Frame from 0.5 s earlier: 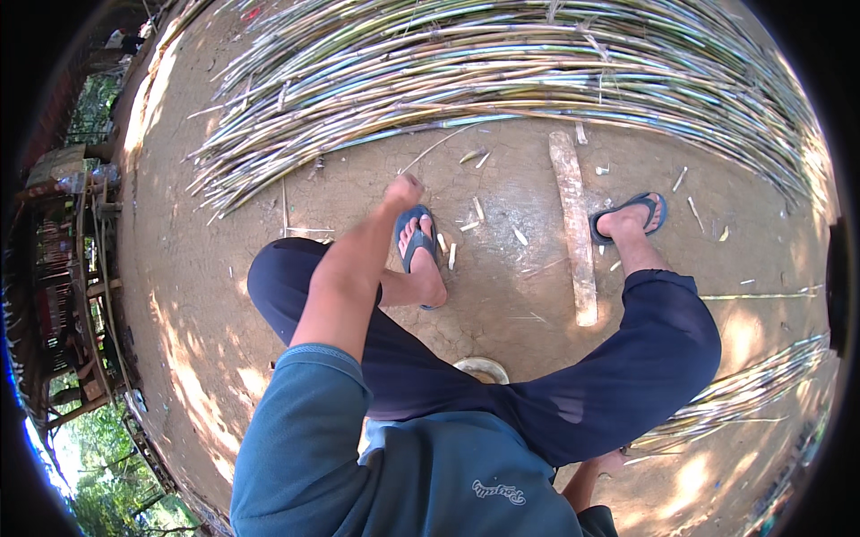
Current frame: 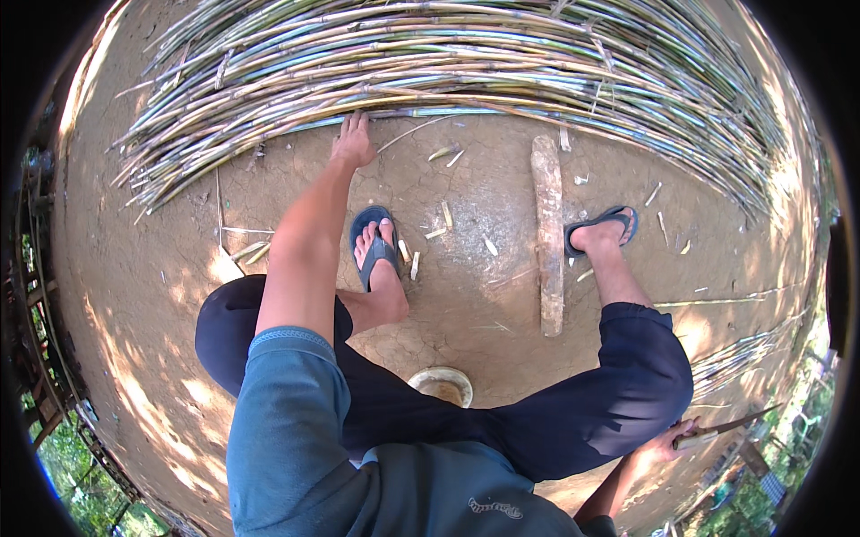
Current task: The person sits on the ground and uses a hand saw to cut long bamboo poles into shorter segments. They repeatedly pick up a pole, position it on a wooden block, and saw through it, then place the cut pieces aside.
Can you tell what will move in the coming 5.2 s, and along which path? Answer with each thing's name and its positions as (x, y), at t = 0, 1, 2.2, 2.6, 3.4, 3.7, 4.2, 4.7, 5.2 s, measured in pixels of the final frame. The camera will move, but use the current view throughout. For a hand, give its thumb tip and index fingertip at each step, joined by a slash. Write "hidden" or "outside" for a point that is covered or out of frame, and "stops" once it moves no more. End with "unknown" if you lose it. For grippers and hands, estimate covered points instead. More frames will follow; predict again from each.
hand saw with wooden handle: (720, 428) (683, 445) (696, 446) (696, 461) (713, 279) (680, 240) (714, 210) (776, 230) (634, 349)
thin yellowish bamboo pole: hidden (403, 102) (510, 123) (511, 128) (502, 246) (433, 221) (414, 188) (560, 205) (574, 227)
left hand: (365, 148)/(360, 117) (307, 114)/(307, 120) (343, 123)/(362, 117) (220, 132)/(253, 114) (545, 237)/(572, 256) (561, 244)/(574, 262) (124, 197)/(124, 197) (219, 233)/(213, 224) (464, 241)/(463, 229)
right hand: (689, 419)/(695, 420) (676, 428)/(669, 434) (679, 439)/(683, 433) (671, 452)/(670, 450) (634, 322)/(653, 317) (625, 287)/(638, 279) (674, 245)/(685, 240) (745, 259)/(755, 249) (597, 408)/(599, 413)

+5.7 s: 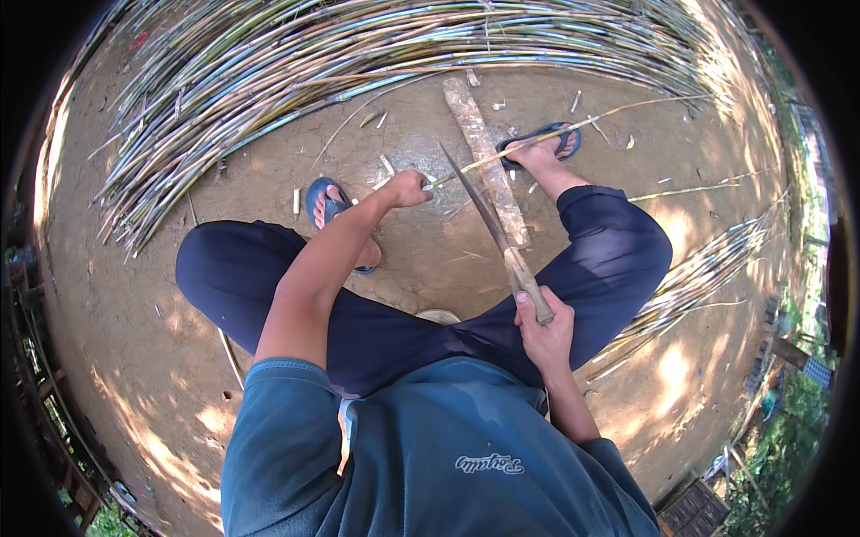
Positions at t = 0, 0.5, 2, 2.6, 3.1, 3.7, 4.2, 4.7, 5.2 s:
hand saw with wooden handle: (500, 239) (474, 243) (425, 244) (419, 254) (425, 248) (407, 224) (399, 216) (397, 207) (388, 198)
thin yellowish bamboo pole: (508, 150) (502, 155) (467, 142) (454, 147) stops
left hand: (432, 196)/(425, 188) (417, 197)/(412, 194) (380, 191)/(371, 187) (371, 195)/(363, 194) (378, 198)/(365, 198) (369, 203)/(360, 202) stops
right hand: (521, 293)/(523, 309) (493, 285)/(501, 297) (444, 290)/(455, 298) (434, 294)/(448, 303) (443, 287)/(451, 296) (429, 270)/(438, 278) (423, 261)/(435, 269) (420, 255)/(430, 262) (410, 243)/(420, 247)

